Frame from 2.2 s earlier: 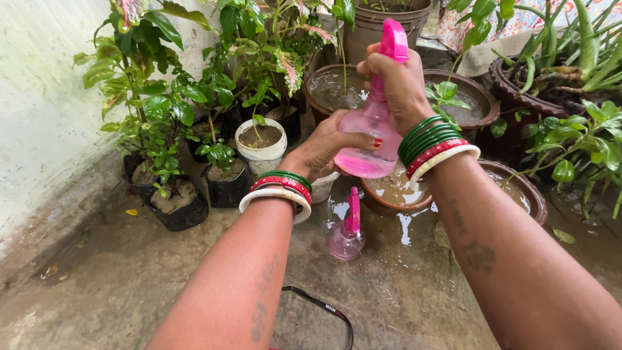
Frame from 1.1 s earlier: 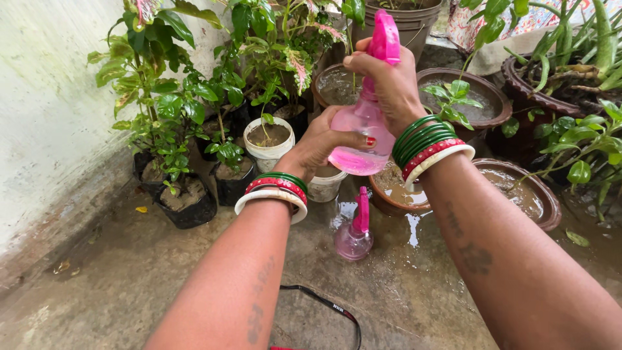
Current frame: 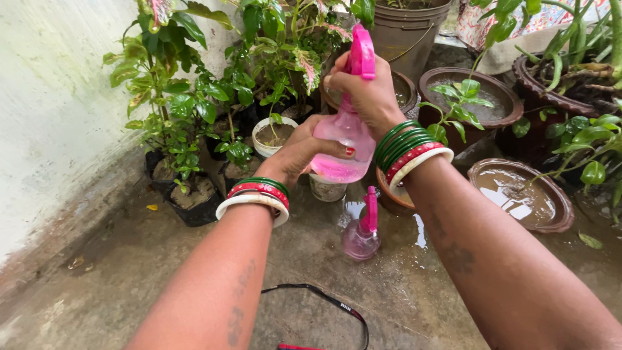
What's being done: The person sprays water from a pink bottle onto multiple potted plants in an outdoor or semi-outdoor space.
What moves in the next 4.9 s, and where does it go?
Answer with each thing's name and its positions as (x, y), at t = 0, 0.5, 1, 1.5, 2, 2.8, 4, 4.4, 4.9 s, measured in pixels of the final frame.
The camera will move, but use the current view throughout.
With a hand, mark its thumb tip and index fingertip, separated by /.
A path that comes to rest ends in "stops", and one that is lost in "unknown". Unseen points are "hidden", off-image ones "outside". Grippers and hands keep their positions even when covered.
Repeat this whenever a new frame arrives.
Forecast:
large pink spray bottle: (348, 120) (316, 121) (293, 132) (289, 142) (291, 153) (295, 196) (319, 192) (341, 198) (349, 197)
left hand: (346, 154)/(339, 122) (318, 154)/(325, 126) (297, 166)/(288, 133) (299, 177)/(302, 151) (302, 186)/(294, 146) (300, 212)/(312, 207) (324, 203)/(329, 198) (349, 206)/(349, 210) (357, 209)/(355, 216)
right hand: (329, 80)/(334, 70) (292, 79)/(300, 68) (268, 101)/(275, 82) (269, 111)/(271, 96) (263, 128)/(263, 115) (273, 165)/(282, 166) (285, 162)/(289, 158) (315, 162)/(321, 166) (325, 157)/(329, 162)

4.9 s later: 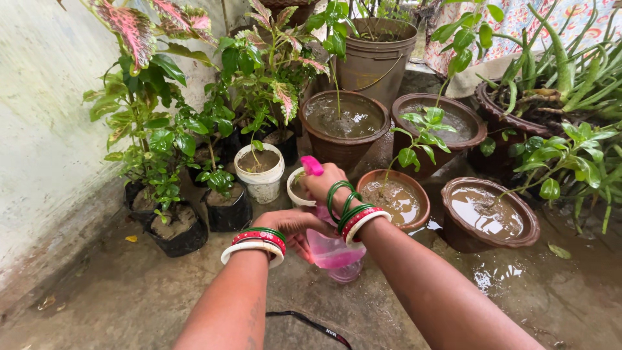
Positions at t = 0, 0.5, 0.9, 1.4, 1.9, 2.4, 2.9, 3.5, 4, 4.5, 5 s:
large pink spray bottle: (329, 222) (343, 222) (344, 220) (340, 198) (374, 172) (402, 180) (398, 236) (394, 228) (398, 203) (417, 165) (432, 160)
left hand: (336, 234)/(337, 240) (345, 241)/(341, 222) (349, 238)/(342, 219) (352, 218)/(350, 170) (377, 200)/(362, 157) (407, 201)/(392, 166) (423, 254)/(403, 234) (408, 247)/(392, 229) (410, 225)/(405, 183) (433, 192)/(414, 156) (453, 174)/(426, 150)
right hand: (305, 182)/(309, 187) (331, 182)/(330, 189) (331, 178)/(330, 186) (339, 155)/(342, 161) (378, 132)/(375, 136) (405, 136)/(403, 144) (392, 194)/(392, 201) (389, 183)/(390, 190) (394, 161)/(396, 164) (402, 126)/(412, 113) (420, 119)/(424, 116)

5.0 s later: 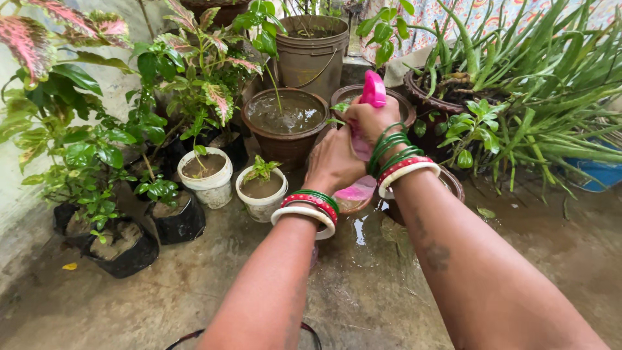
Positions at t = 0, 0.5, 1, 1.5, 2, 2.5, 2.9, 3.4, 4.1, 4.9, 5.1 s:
large pink spray bottle: (362, 148) (367, 146) (376, 140) (386, 139) (380, 146) (376, 145) (374, 142) (364, 137) (355, 142) (358, 138) (377, 137)
left hand: (378, 158)/(354, 139) (386, 165)/(356, 130) (385, 166)/(365, 127) (389, 180)/(368, 128) (383, 184)/(367, 143) (377, 184)/(360, 140) (375, 181)/(359, 136) (369, 179)/(347, 124) (359, 184)/(340, 138) (363, 178)/(343, 128) (381, 180)/(356, 127)
right hand: (347, 111)/(350, 108) (359, 109)/(357, 109) (368, 100)/(369, 100) (386, 97)/(386, 95) (376, 109)/(375, 110) (375, 108)/(372, 111) (371, 105)/(372, 98) (355, 97)/(358, 89) (350, 106)/(349, 110) (349, 112)/(359, 102) (365, 108)/(372, 97)

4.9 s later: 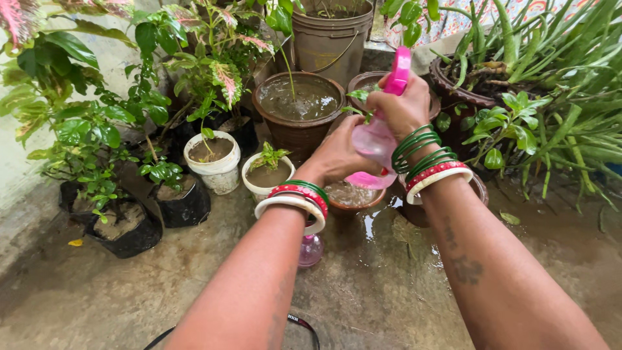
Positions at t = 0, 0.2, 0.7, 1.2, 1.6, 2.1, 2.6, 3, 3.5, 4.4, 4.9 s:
large pink spray bottle: (379, 129) (401, 129) (411, 131) (420, 131) (422, 133) (433, 137) (450, 130) (447, 128) (448, 126) (396, 138) (352, 133)
left hand: (382, 174)/(364, 117) (402, 177)/(378, 117) (410, 176)/(392, 122) (419, 177)/(403, 122) (419, 178)/(406, 122) (435, 182)/(416, 120) (449, 175)/(427, 109) (448, 172)/(425, 109) (449, 172)/(428, 106) (395, 147)/(368, 101) (360, 144)/(347, 90)
right hand: (371, 100)/(383, 90) (390, 96)/(398, 85) (416, 84)/(414, 90) (425, 85)/(421, 86) (430, 88)/(427, 93) (446, 86)/(445, 93) (470, 78)/(469, 83) (463, 72)/(469, 75) (470, 71)/(474, 74) (392, 93)/(398, 89) (342, 85)/(346, 77)

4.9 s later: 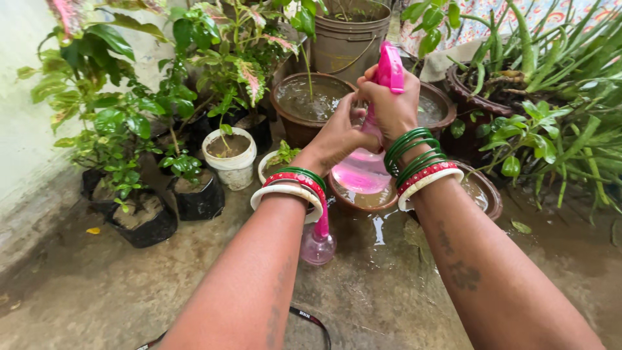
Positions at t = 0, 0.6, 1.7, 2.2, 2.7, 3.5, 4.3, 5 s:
large pink spray bottle: (370, 133) (356, 111) (329, 125) (347, 114) (350, 108) (295, 103) (324, 105) (331, 99)
left hand: (378, 143)/(366, 91) (367, 118)/(338, 58) (355, 121)/(342, 63) (362, 100)/(340, 55) (366, 99)/(330, 54) (310, 89)/(284, 73) (358, 104)/(316, 54) (361, 98)/(319, 43)
right hand: (363, 86)/(367, 79) (345, 69)/(356, 51) (296, 61)/(319, 61) (325, 45)/(348, 48) (328, 27)/(346, 33) (329, 74)/(293, 96) (346, 113)/(326, 113) (349, 109)/(335, 106)

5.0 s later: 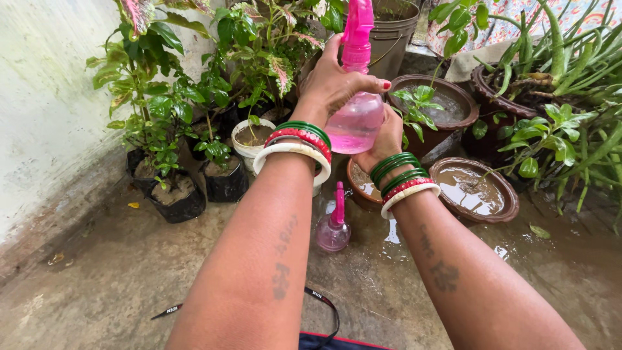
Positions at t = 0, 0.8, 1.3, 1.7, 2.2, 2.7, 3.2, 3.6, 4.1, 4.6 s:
large pink spray bottle: (355, 89) (348, 87) (344, 90) (343, 88) (308, 81) (308, 86) (313, 87) (325, 84) (352, 86) (364, 88)
left hand: (383, 89)/(347, 36) (367, 86)/(344, 55) (361, 83)/(339, 61) (361, 80)/(335, 54) (325, 73)/(299, 37) (325, 73)/(278, 33) (328, 79)/(290, 39) (341, 76)/(309, 29) (376, 79)/(341, 25) (396, 88)/(363, 29)
right hand: (372, 100)/(359, 97) (373, 96)/(350, 93) (364, 99)/(342, 96) (369, 99)/(346, 101) (344, 87)/(314, 89) (338, 101)/(317, 96) (344, 101)/(325, 97) (357, 101)/(342, 98) (381, 101)/(368, 98) (394, 104)/(382, 100)

